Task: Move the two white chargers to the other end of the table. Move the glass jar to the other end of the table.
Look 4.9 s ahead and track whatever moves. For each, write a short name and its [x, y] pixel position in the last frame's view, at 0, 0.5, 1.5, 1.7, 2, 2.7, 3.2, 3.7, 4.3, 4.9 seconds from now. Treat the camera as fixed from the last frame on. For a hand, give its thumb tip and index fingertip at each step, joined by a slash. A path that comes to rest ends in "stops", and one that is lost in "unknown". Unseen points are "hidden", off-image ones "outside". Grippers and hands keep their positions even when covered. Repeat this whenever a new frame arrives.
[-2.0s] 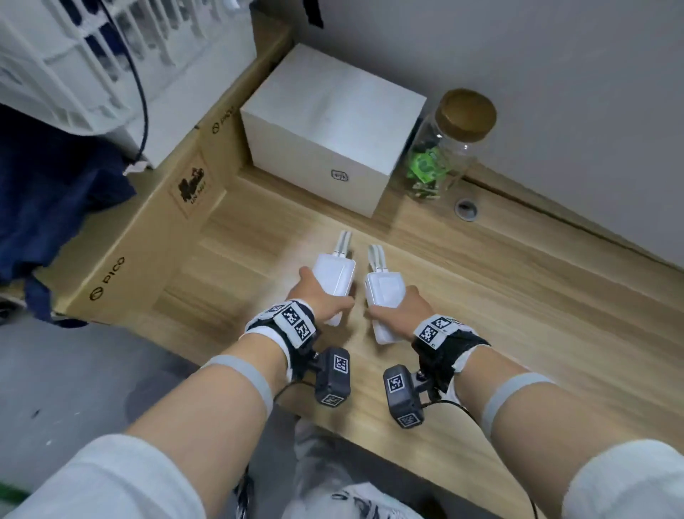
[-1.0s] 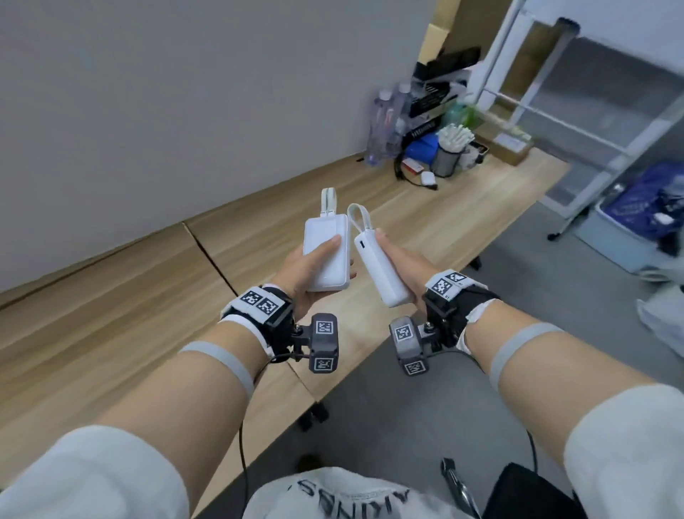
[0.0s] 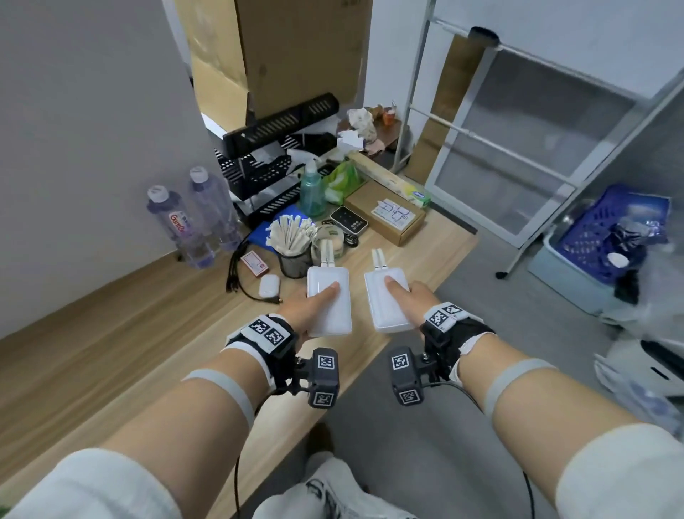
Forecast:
white charger with cable loop: [329, 300] [363, 279] [366, 276] [366, 273] [368, 262] hidden hidden hidden hidden hidden
white charger with cable loop: [388, 299] [396, 263] [386, 245] stops
left hand: [337, 286]/[335, 292] [366, 263]/[363, 269] [366, 264]/[356, 274] [369, 269]/[357, 270] [356, 274]/[351, 272] outside unknown
right hand: [385, 275]/[393, 297] [399, 253]/[404, 252] [409, 251]/[394, 234] [412, 252]/[396, 239] [383, 256]/[372, 258] [98, 482]/outside outside unknown

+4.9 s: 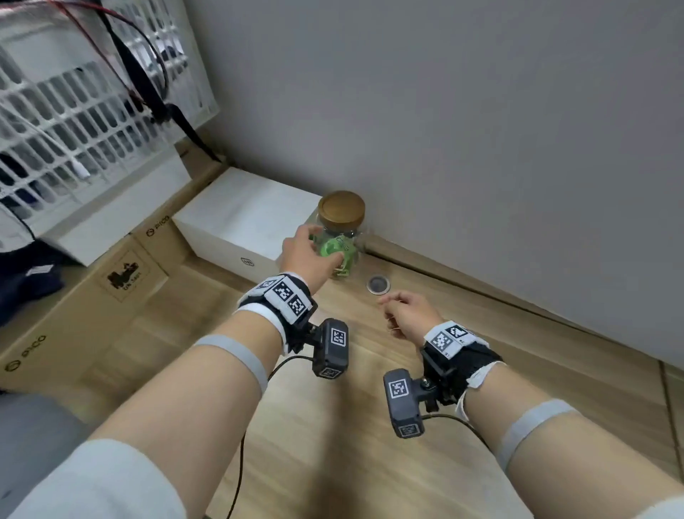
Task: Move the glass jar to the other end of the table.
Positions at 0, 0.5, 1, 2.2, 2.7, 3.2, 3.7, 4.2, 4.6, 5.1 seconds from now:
glass jar with wooden lid: [340, 233] [349, 228] [343, 260] outside outside outside outside outside outside outside
left hand: [347, 254]/[324, 231] [366, 224]/[330, 187] [347, 239]/[308, 221] outside outside outside outside outside outside outside
right hand: [390, 307]/[379, 306] [378, 277]/[377, 275] [384, 281]/[380, 290] outside unknown

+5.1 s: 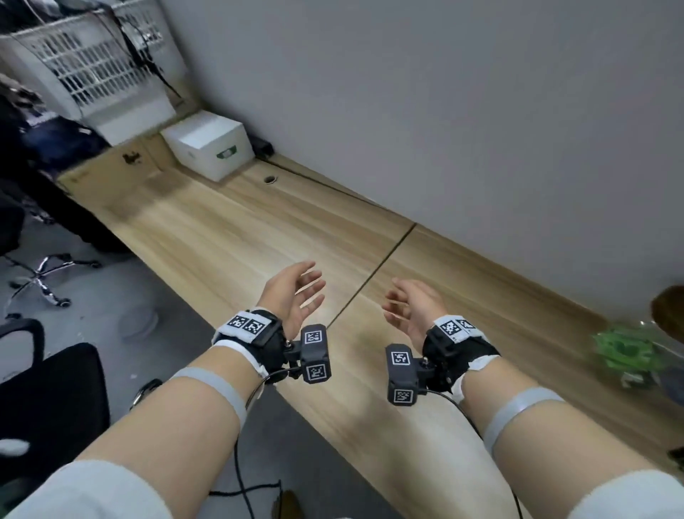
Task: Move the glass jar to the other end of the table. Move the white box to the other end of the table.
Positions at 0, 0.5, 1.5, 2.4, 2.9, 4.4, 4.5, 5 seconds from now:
white box: [208, 144] [208, 144] [208, 144] [208, 144] [210, 144] [185, 161] stops
left hand: [312, 264]/[316, 265] [125, 213]/[135, 211] [130, 152]/[138, 152] [158, 134]/[160, 134] [168, 131]/[167, 137] [131, 149]/[153, 158] [127, 148]/[150, 156] [135, 148]/[154, 163]
right hand: [395, 283]/[395, 285] [228, 222]/[228, 221] [192, 173]/[194, 176] [191, 139]/[209, 132] [194, 144]/[208, 137] [206, 154]/[199, 158] [206, 153]/[204, 159] [199, 146]/[200, 160]

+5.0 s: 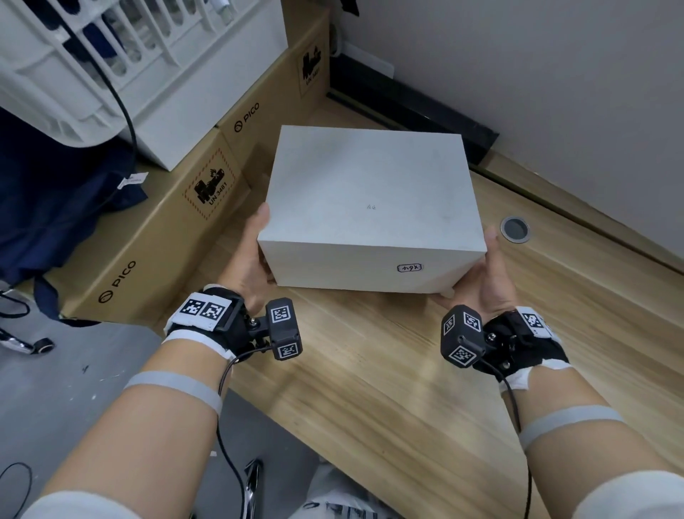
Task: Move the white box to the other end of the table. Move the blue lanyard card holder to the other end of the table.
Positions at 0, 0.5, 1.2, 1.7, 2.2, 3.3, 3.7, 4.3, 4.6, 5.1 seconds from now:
white box: [372, 209] [374, 225] outside outside outside outside outside stops
left hand: [270, 205]/[293, 217] [284, 237]/[297, 246] outside outside outside outside outside outside outside outside
right hand: [490, 222]/[438, 226] [481, 255]/[449, 251] outside unknown

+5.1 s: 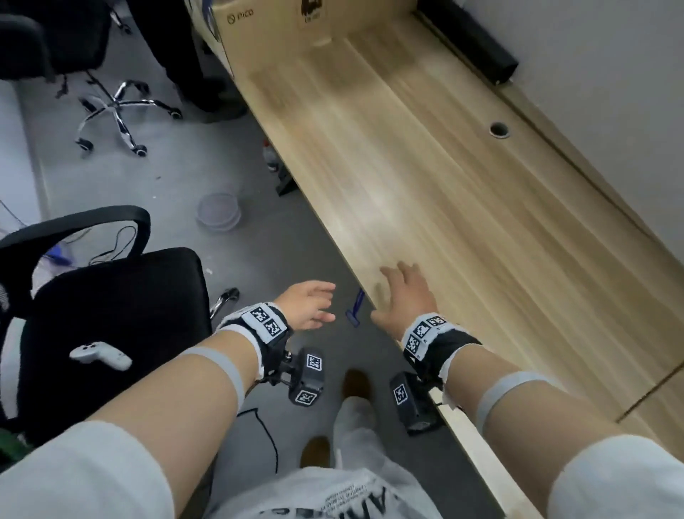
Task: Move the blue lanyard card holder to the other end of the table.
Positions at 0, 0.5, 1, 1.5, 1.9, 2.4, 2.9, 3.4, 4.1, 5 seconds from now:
blue lanyard card holder: [355, 309] [363, 306] [363, 294] [325, 295] [286, 291] [235, 330] [208, 350] [238, 365] [453, 377] outside
left hand: [328, 303]/[337, 288] [361, 298]/[364, 304] [351, 286]/[342, 302] [319, 293]/[313, 303] [223, 299]/[216, 309] [155, 334]/[152, 350] [164, 372]/[151, 383] [158, 415]/[168, 410] [422, 485]/[432, 474] outside
right hand: [376, 313]/[385, 268] [381, 311]/[368, 261] [381, 311]/[368, 258] [319, 288]/[313, 278] [324, 285]/[329, 298] [146, 317]/[152, 316] [255, 368]/[251, 403] [170, 383]/[177, 405] [578, 480]/[568, 495] outside

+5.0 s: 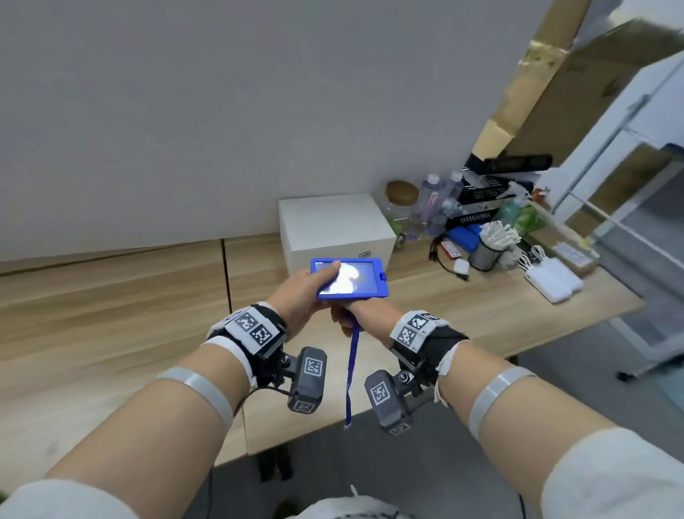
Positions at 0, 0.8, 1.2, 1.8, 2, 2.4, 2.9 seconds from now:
blue lanyard card holder: [349, 278] [478, 260] [475, 225] [485, 210] [469, 206] [469, 222] [475, 239]
left hand: [342, 262]/[351, 291] [479, 249]/[479, 248] [470, 220]/[466, 218] [482, 202]/[484, 201] [463, 200]/[462, 200] [464, 219]/[466, 209] [482, 247]/[472, 234]
right hand: [337, 295]/[340, 317] [481, 232]/[493, 244] [499, 242]/[490, 258] [494, 206]/[498, 210] [476, 222]/[480, 228] [474, 234]/[472, 240] [473, 230]/[466, 237]

